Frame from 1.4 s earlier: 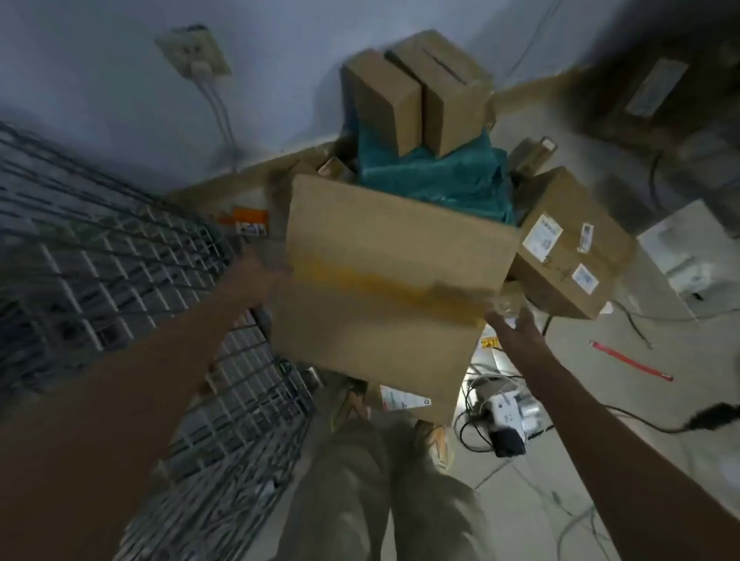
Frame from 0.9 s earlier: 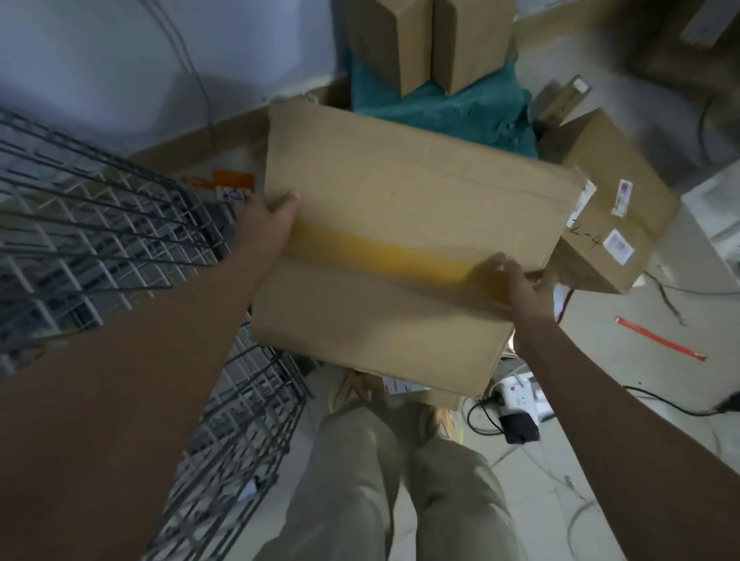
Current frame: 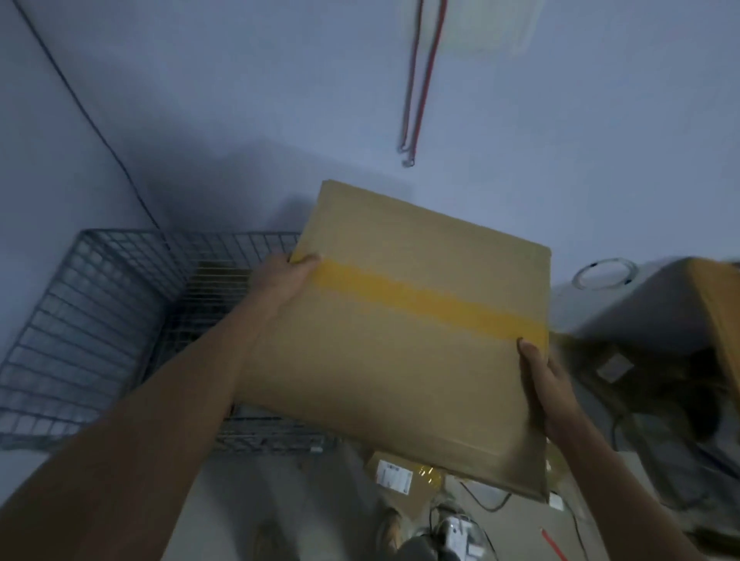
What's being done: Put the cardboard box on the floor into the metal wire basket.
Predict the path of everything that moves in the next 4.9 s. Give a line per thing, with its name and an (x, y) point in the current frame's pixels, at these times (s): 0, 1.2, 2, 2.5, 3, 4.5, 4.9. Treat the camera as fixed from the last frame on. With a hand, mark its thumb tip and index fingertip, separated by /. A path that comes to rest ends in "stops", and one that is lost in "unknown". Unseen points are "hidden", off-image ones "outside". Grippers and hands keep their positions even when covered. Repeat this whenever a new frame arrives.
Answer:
large cardboard box with yellow tape: (410, 330) (205, 339) (212, 344) (200, 342) stops
cardboard box marked 3-4-3011: (407, 477) (407, 477) (407, 477) (407, 477) (407, 477) (414, 449) (435, 421)
left hand: (325, 251)/(314, 269) (116, 309)/(110, 322) (173, 351)/(173, 336) (191, 354)/(189, 346) (246, 362)/(247, 352) (396, 440)/(386, 434) (408, 411)/(396, 407)
right hand: (519, 340)/(512, 343) (241, 312)/(252, 325) (238, 353)/(247, 353) (244, 349)/(260, 345) (252, 362)/(264, 362) (433, 470)/(430, 476) (468, 434)/(473, 435)

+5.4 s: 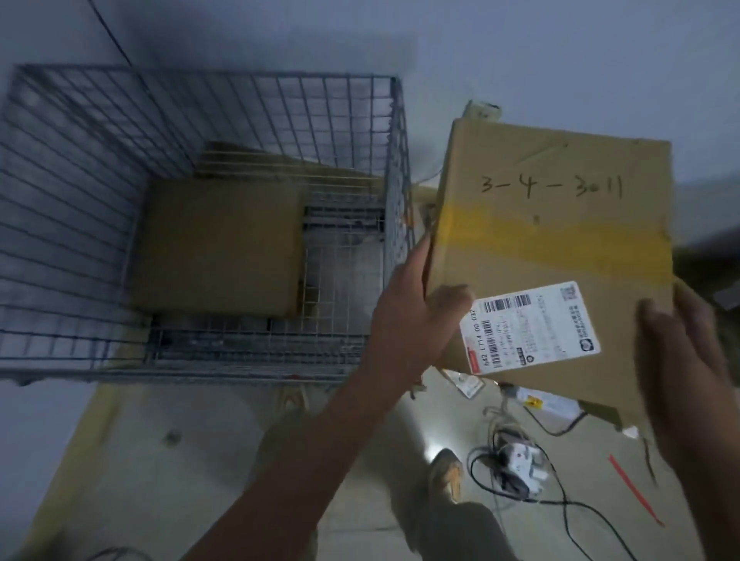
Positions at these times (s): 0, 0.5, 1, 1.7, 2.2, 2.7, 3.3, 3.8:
cardboard box marked 3-4-3011: (553, 260) (280, 214) (331, 251) (337, 240) (337, 229) (335, 238) stops
left hand: (470, 287)/(454, 238) (216, 240)/(204, 221) (292, 265)/(292, 256) (312, 250)/(304, 241) (325, 243)/(319, 231) (296, 273)/(291, 254) (418, 323)/(434, 277) (583, 523)/(587, 477)
right hand: (657, 305)/(666, 272) (314, 208)/(337, 189) (354, 259)/(370, 254) (355, 261)/(365, 239) (360, 255)/(362, 232) (316, 271)/(331, 254) (433, 330)/(462, 286) (599, 554)/(636, 530)

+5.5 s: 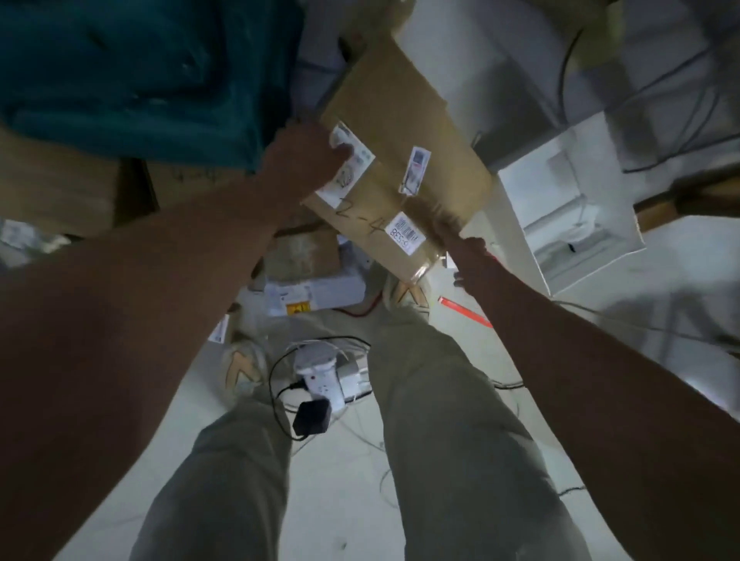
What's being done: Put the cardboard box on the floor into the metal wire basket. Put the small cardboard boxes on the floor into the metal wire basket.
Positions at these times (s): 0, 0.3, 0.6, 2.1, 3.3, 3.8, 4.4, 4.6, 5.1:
cardboard box marked 2-4: (399, 162) (398, 162) (417, 166) hidden outside outside stops
left hand: (352, 147)/(308, 132) (359, 142)/(318, 125) (355, 126)/(303, 127) unknown
right hand: (438, 222)/(457, 249) (432, 205)/(437, 219) (473, 201)/(491, 220) unknown

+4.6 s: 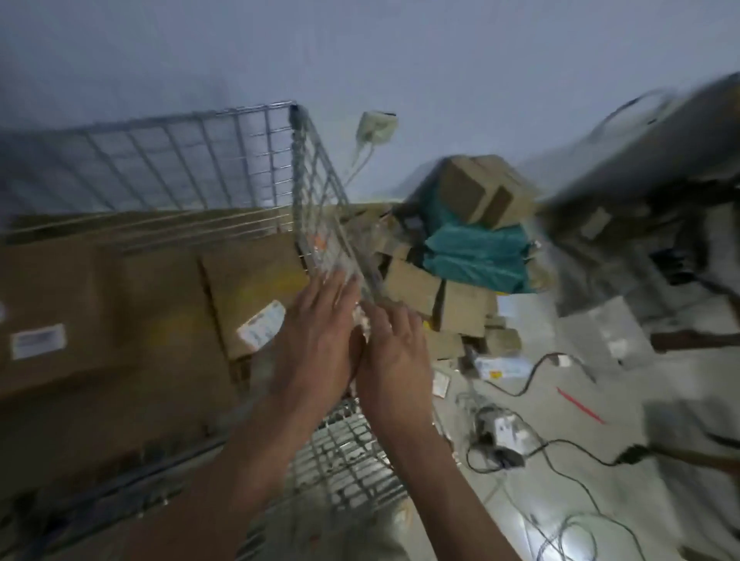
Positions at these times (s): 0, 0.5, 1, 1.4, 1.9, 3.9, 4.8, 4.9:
small narrow plain cardboard box: (465, 189) (465, 189) (465, 189) (465, 189) (470, 180) (15, 510) outside outside
small cardboard box with dark center seam: (505, 191) (505, 191) (505, 191) (505, 191) (506, 179) (62, 448) outside outside
left hand: (356, 327)/(354, 274) (522, 368)/(512, 330) (499, 295)/(478, 276) (506, 214)/(481, 215) (497, 187)/(466, 188) (135, 507)/(35, 529) outside outside
right hand: (363, 334)/(365, 301) (571, 369)/(575, 345) (560, 299)/(565, 283) (538, 210)/(561, 192) (509, 192)/(522, 182) outside/(194, 371) outside/(7, 407) outside/(11, 410)

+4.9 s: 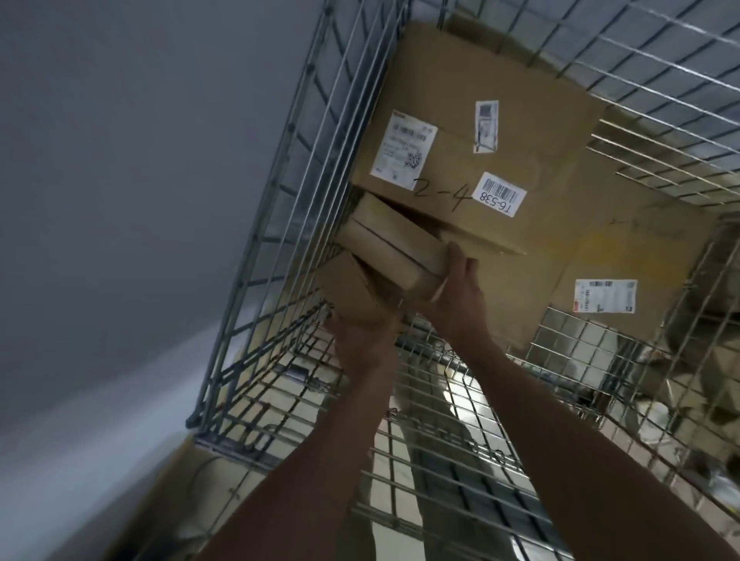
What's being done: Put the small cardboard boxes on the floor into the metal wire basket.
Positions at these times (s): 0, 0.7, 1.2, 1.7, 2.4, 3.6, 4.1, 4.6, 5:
small narrow plain cardboard box: (351, 289) (369, 235) (357, 238) (350, 233) stops
small cardboard box with dark center seam: (393, 245) (463, 297) (403, 264) (392, 257) stops
left hand: (391, 313)/(347, 316) (372, 272)/(343, 251) (352, 267)/(353, 280) (345, 271)/(371, 285) (630, 444)/(611, 401) outside outside outside outside
right hand: (404, 301)/(448, 245) (443, 351)/(500, 325) (397, 290)/(410, 292) (387, 282)/(409, 282) (603, 459)/(613, 427) outside outside outside outside

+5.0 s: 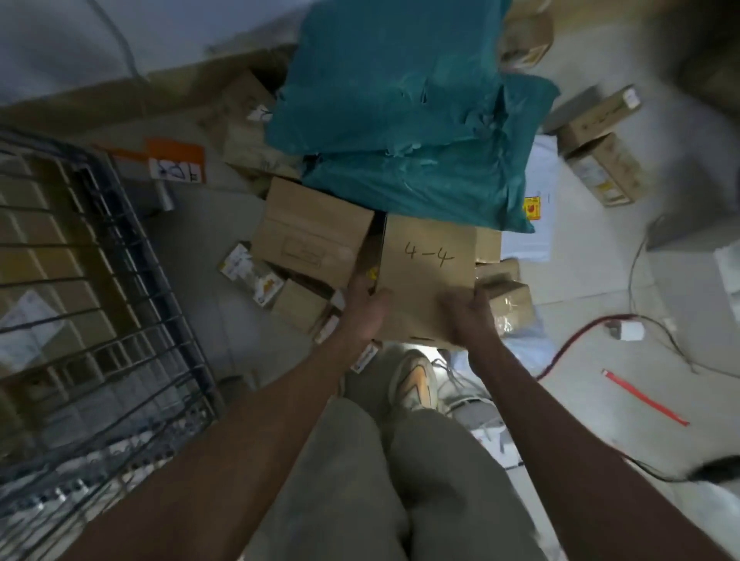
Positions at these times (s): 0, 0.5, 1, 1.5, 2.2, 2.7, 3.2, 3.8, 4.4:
small cardboard box marked 4-4: (425, 280) hidden hidden hidden outside outside outside outside outside

